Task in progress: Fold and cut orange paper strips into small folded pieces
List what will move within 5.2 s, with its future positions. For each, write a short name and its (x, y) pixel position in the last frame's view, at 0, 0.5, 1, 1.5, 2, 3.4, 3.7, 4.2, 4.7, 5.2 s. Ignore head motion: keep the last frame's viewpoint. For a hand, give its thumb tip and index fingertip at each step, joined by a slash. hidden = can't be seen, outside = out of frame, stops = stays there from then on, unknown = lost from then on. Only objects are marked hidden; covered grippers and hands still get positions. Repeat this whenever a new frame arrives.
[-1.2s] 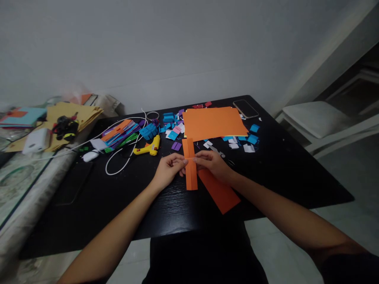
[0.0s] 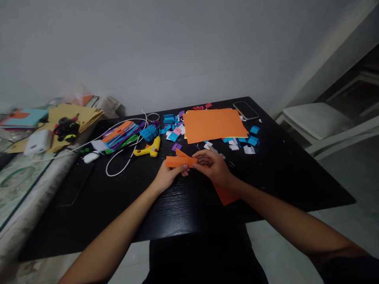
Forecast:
folded orange paper strip: (182, 160) (184, 163) (188, 167) (188, 177) (193, 184) (193, 185) (195, 184) (193, 180) (195, 183) (192, 180)
left hand: (189, 164)/(187, 167) (186, 162)/(186, 160) (183, 166)/(187, 159) (189, 171)/(190, 165) (191, 164)/(190, 167) (187, 169)/(193, 167) (186, 173)/(195, 168) (186, 176)/(190, 168) (187, 175)/(190, 169) (188, 169)/(189, 171)
right hand: (192, 165)/(192, 158) (192, 165)/(192, 155) (194, 159)/(190, 153) (192, 164)/(190, 161) (193, 167)/(191, 166) (193, 169)/(191, 169) (193, 169)/(191, 169) (190, 170)/(188, 168) stops

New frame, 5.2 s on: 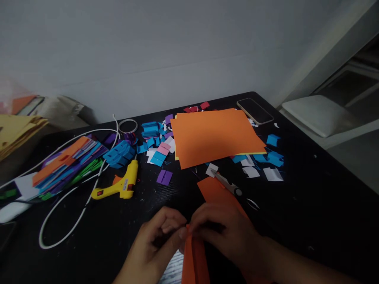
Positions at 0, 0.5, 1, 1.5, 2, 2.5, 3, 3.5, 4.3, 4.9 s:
folded orange paper strip: (195, 260) (197, 254) (200, 247) (201, 246) (205, 252) (203, 269) (202, 263) (203, 260) (199, 266) (201, 276)
right hand: (192, 232)/(186, 235) (192, 231)/(188, 235) (193, 224)/(188, 227) (191, 223)/(189, 229) (189, 223)/(187, 225) (188, 231)/(188, 223) (188, 230)/(189, 229) (189, 233)/(188, 229) (194, 242)/(195, 242) (202, 253)/(196, 251)

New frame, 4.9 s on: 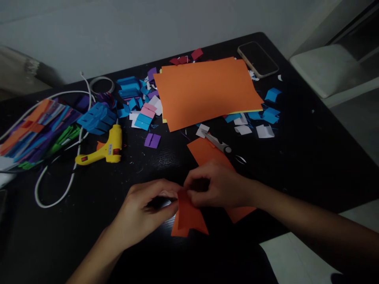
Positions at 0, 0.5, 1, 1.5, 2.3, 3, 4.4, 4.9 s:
folded orange paper strip: (188, 215) (185, 211) (179, 211) (182, 198) (194, 211) (186, 216) stops
left hand: (179, 199)/(183, 196) (179, 200)/(182, 195) (173, 192)/(176, 172) (171, 188)/(176, 187) (179, 189)/(179, 193) (177, 190)/(176, 195) stops
right hand: (190, 200)/(184, 199) (191, 195)/(183, 197) (181, 184)/(181, 182) (185, 183)/(177, 182) (183, 185)/(175, 182) (181, 189)/(176, 183) (177, 194)/(175, 187) (179, 190)/(177, 188)

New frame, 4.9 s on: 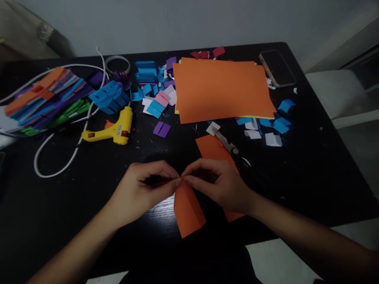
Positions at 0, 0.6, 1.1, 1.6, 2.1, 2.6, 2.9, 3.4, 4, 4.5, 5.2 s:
folded orange paper strip: (188, 208) (190, 208) (190, 210) (192, 215) (193, 214) (191, 217) (185, 212) (187, 198) (188, 202) (179, 198) (178, 179)
left hand: (180, 180)/(181, 185) (180, 179)/(181, 183) (179, 178)/(180, 184) (178, 182)/(179, 188) (177, 181)/(180, 187) (177, 183)/(181, 189) (177, 179)/(180, 186) (182, 173)/(184, 178) (180, 177)/(183, 182) (181, 177)/(180, 182) (177, 169)/(173, 164)
right hand: (184, 180)/(182, 179) (185, 181)/(181, 178) (184, 180)/(183, 180) (182, 185)/(182, 185) (184, 184)/(184, 184) (185, 185)/(184, 186) (189, 181)/(184, 182) (188, 179)/(182, 172) (187, 179)/(185, 175) (187, 178)/(182, 175) (187, 173)/(185, 168)

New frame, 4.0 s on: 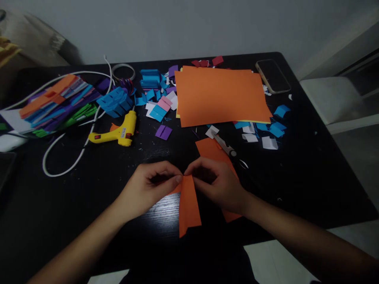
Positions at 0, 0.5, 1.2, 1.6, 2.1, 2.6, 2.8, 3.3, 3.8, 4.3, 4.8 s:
folded orange paper strip: (187, 201) (179, 197) (179, 179) (174, 170) (177, 170) (172, 170) (174, 174) (176, 175) (175, 175) (178, 165) (178, 163)
left hand: (181, 177)/(183, 182) (182, 177)/(181, 182) (177, 170)/(174, 165) (163, 168)/(171, 148) (187, 184)/(186, 166) (183, 177)/(181, 160) (181, 179)/(181, 159) (183, 180)/(182, 163) (184, 181)/(183, 165) (187, 178)/(177, 156) (185, 175)/(179, 155)
right hand: (187, 179)/(185, 175) (187, 178)/(183, 175) (187, 173)/(185, 168) (190, 170)/(193, 164) (186, 177)/(199, 170) (185, 189)/(188, 163) (185, 190)/(189, 165) (185, 187)/(188, 168) (185, 185)/(191, 167) (191, 169)/(192, 170) (186, 179)/(187, 171)

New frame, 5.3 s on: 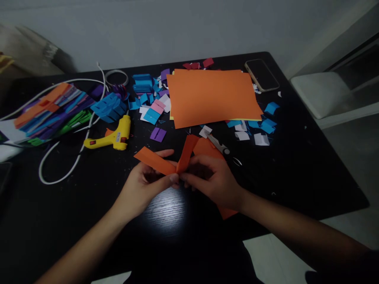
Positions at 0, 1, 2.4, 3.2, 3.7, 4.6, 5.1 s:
folded orange paper strip: (172, 163) (182, 175) (183, 176) (185, 197) (180, 206) (177, 204) (178, 203)
left hand: (180, 175)/(175, 153) (164, 158)/(176, 164) (177, 180)/(179, 169) (175, 175)/(172, 171) (173, 177)/(178, 177) stops
right hand: (179, 179)/(180, 172) (188, 173)/(183, 170) (181, 176)/(181, 173) (181, 174)/(176, 169) (180, 174)/(175, 169) (180, 178)/(175, 172) (182, 177)/(175, 174)

